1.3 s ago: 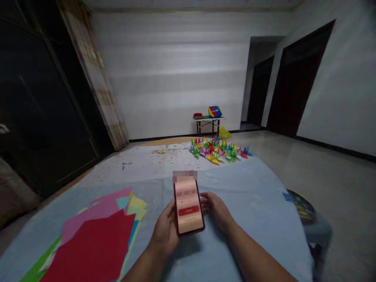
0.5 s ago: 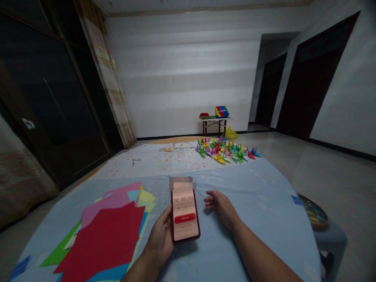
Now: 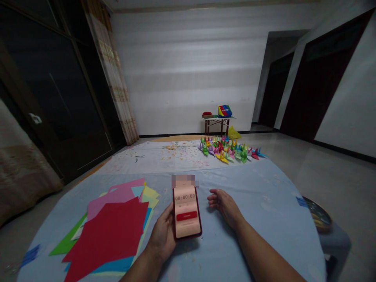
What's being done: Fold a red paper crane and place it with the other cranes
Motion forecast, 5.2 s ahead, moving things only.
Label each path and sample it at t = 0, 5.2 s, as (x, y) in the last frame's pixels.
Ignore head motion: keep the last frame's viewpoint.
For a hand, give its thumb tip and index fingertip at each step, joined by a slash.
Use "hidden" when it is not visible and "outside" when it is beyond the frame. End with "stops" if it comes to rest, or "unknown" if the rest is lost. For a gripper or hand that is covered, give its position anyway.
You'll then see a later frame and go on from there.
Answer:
left hand: (179, 204)/(186, 198) (126, 269)/(128, 241)
right hand: (217, 190)/(211, 192) (203, 236)/(204, 211)

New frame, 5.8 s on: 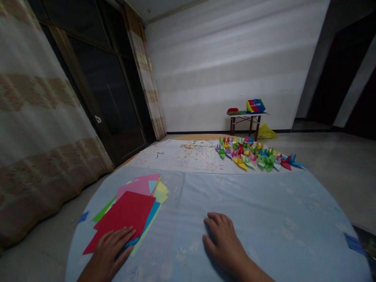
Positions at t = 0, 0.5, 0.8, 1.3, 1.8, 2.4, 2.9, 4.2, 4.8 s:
red origami paper sheet: (122, 219) (148, 223) (193, 220) (198, 221) (197, 219) (198, 219) (197, 219) (200, 218) (202, 219)
left hand: (132, 250)/(136, 233) (169, 240)/(175, 230) (214, 232)/(217, 223) (191, 214)/(193, 207) (189, 216)/(191, 205) (188, 215)/(190, 206) (187, 212)/(190, 207) (188, 220)/(194, 215) (186, 220)/(190, 210)
right hand: (207, 238)/(204, 223) (213, 227)/(209, 220) (221, 213)/(219, 206) (210, 223)/(211, 210) (210, 222)/(210, 209) (210, 223)/(210, 209) (205, 241)/(206, 216) (219, 222)/(222, 230) (218, 221)/(220, 208)

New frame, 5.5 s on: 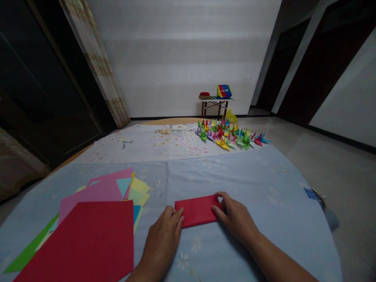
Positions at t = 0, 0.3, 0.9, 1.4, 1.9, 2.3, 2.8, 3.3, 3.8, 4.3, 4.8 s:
red origami paper sheet: (197, 211) (197, 211) (197, 211) (197, 210) (198, 208) (198, 210) (197, 211) (196, 211) (203, 207) (203, 210) (201, 201)
left hand: (181, 218)/(185, 214) (181, 218)/(184, 211) (180, 218)/(184, 209) (186, 221)/(184, 210) (186, 220)/(184, 212) (186, 220)/(184, 211) (185, 221)/(185, 215) (178, 226)/(179, 213) (187, 220)/(184, 211) (195, 231)/(197, 213) (178, 205)/(181, 202)
right hand: (216, 207)/(216, 197) (216, 207)/(216, 198) (215, 207)/(215, 198) (216, 206)/(215, 194) (196, 243)/(191, 223) (221, 229)/(214, 221) (188, 235)/(184, 212) (211, 221)/(208, 225) (210, 209)/(206, 195) (210, 236)/(204, 200) (218, 206)/(210, 202)

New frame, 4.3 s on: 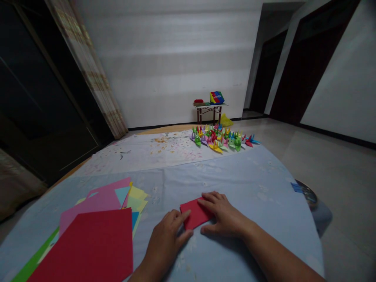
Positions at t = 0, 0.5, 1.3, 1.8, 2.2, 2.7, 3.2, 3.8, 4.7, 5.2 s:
red origami paper sheet: (197, 211) (195, 202) (191, 210) (186, 210) (185, 210) (185, 210) (184, 211) (187, 208) stops
left hand: (190, 231)/(192, 214) (174, 208)/(177, 205) (189, 229)/(192, 226) (180, 218)/(173, 199) (183, 227)/(186, 218) (184, 234)/(182, 218) (181, 221)/(183, 219) (184, 224)/(182, 218) (182, 224)/(182, 217) (183, 221)/(177, 207)
right hand: (204, 234)/(198, 201) (210, 206)/(203, 203) (205, 222)/(198, 224) (193, 205)/(191, 196) (191, 206)/(188, 197) (190, 206)/(188, 197) (192, 208)/(190, 194) (188, 220)/(192, 194) (199, 213)/(198, 193) (192, 214)/(192, 194)

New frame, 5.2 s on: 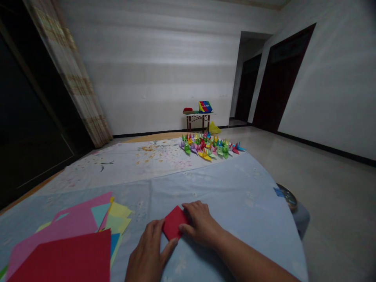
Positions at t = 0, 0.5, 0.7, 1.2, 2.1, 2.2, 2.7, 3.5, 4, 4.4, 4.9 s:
red origami paper sheet: (176, 223) (176, 227) (178, 228) (176, 236) (177, 236) (176, 235) (174, 234) stops
left hand: (171, 240)/(165, 224) (168, 230)/(157, 212) (171, 232)/(162, 214) (160, 230)/(167, 217) (174, 248)/(181, 242) (175, 252)/(182, 243) (173, 257)/(182, 236) (172, 260)/(184, 238) (173, 259)/(183, 239) (179, 236)/(181, 247) (182, 243)/(182, 240)
right hand: (181, 231)/(181, 207) (184, 235)/(179, 199) (187, 229)/(178, 199) (188, 223)/(185, 225) (197, 234)/(192, 233) (196, 235)/(194, 233) (187, 226)/(194, 224) (187, 226)/(194, 224) (187, 225)/(193, 223) (187, 225)/(192, 222) (187, 227)/(191, 218)

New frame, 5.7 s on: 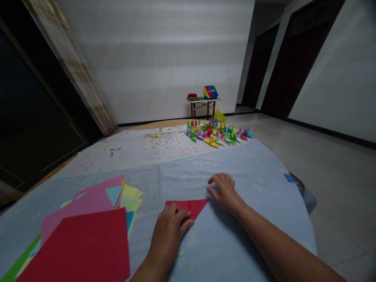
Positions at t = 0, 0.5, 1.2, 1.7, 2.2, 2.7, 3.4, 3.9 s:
red origami paper sheet: (186, 210) (185, 211) (187, 214) (184, 212) (175, 198) (193, 202) (191, 205) (190, 204)
left hand: (192, 221)/(191, 219) (191, 221)/(191, 208) (189, 239)/(190, 210) (193, 224)/(193, 219) (172, 201)/(172, 199) (180, 204)/(171, 201) (183, 214)/(187, 207) (188, 219)/(187, 209)
right hand: (209, 189)/(208, 185) (205, 201)/(209, 190) (200, 211)/(200, 200) (197, 210)/(200, 205) (199, 196)/(196, 182) (202, 197)/(198, 186) (215, 216)/(198, 206) (207, 204)/(202, 204)

